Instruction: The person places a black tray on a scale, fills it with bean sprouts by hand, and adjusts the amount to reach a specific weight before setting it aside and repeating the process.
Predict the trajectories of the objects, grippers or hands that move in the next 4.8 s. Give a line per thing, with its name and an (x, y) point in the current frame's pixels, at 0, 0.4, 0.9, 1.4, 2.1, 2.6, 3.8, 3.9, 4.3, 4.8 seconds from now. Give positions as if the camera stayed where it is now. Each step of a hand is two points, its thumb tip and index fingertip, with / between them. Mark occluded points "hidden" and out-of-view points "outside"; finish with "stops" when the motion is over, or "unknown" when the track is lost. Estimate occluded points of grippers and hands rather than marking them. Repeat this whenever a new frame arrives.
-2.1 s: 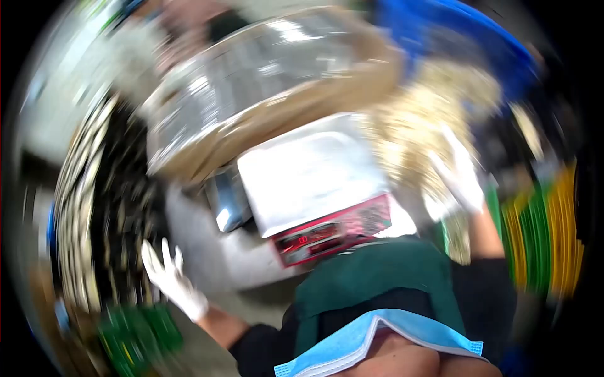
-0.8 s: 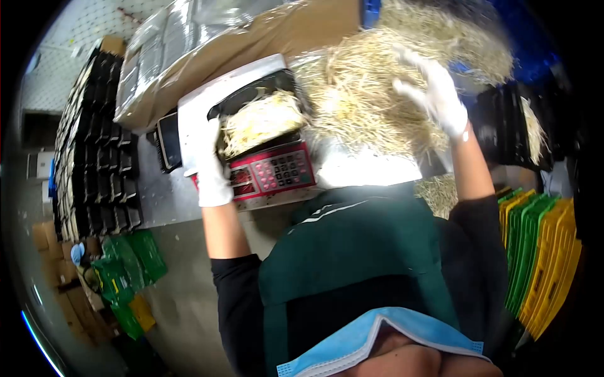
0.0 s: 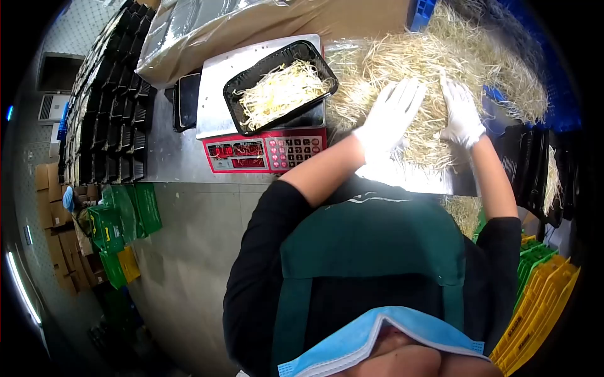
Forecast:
black plastic tray: (280, 89) (280, 89) (280, 89) (281, 89) (287, 96) (294, 96) (251, 109) (251, 109) (269, 103) (270, 102)
handful of bean sprouts: hidden hidden (442, 91) (455, 93) (300, 84) hidden hidden hidden hidden hidden
left hand: (407, 142)/(420, 89) (416, 130)/(424, 70) (360, 136)/(376, 96) (255, 104)/(231, 67) (245, 101)/(249, 79) (311, 116)/(295, 76) (233, 104)/(227, 76) (276, 114)/(255, 72) (285, 110)/(282, 86) (292, 113)/(272, 77)
right hand: (440, 132)/(443, 74) (460, 116)/(448, 78) (456, 110)/(453, 71) (459, 110)/(466, 69) (267, 106)/(259, 73) (337, 104)/(326, 68) (334, 73)/(329, 45) (291, 83)/(288, 51) (293, 90)/(285, 61) (289, 112)/(279, 83)

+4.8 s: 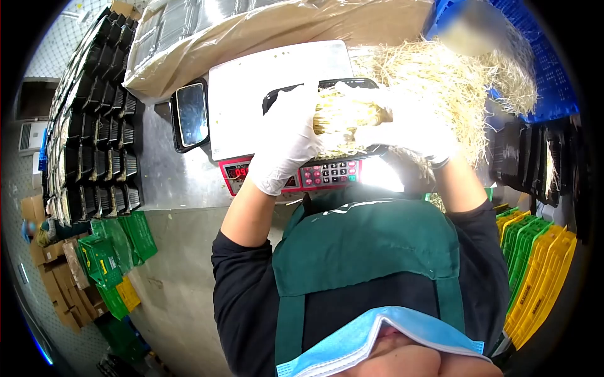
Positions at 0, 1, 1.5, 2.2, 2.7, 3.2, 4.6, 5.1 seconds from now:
black plastic tray: (327, 120) (319, 108) (319, 108) (322, 105) (320, 107) (318, 107) (323, 98) (324, 103)
handful of bean sprouts: hidden hidden hidden hidden (390, 68) (345, 96) hidden hidden
left hand: (343, 130)/(320, 89) (269, 196)/(264, 187) (282, 173)/(285, 159) (327, 125)/(325, 85) (293, 123)/(273, 71) (336, 126)/(336, 89) (325, 128)/(307, 67) (302, 136)/(255, 71)
right hand: (358, 133)/(338, 98) (481, 132)/(480, 118) (412, 111)/(413, 77) (373, 108)/(380, 76) (397, 84)/(386, 47) (373, 102)/(348, 66) outside outside

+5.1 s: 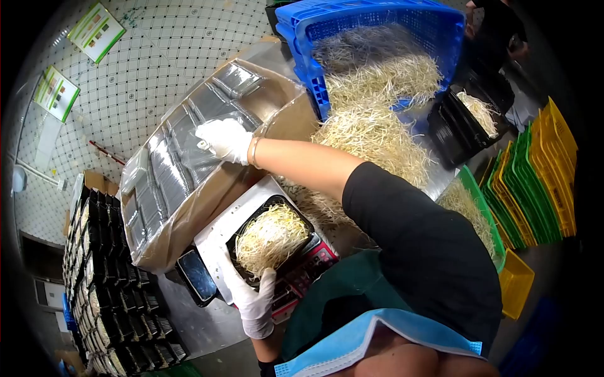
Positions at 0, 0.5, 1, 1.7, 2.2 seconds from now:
clear plastic lid: (194, 143) (281, 243) (328, 266) (271, 238) (262, 247)
left hand: (268, 269)/(217, 248) (210, 270)/(197, 246) (296, 290)/(296, 275) (225, 239)/(213, 231) (227, 243)/(214, 233)
right hand: (201, 142)/(206, 137) (309, 270)/(287, 241) (340, 234)/(326, 219) (272, 194)/(274, 193) (259, 217)/(253, 197)

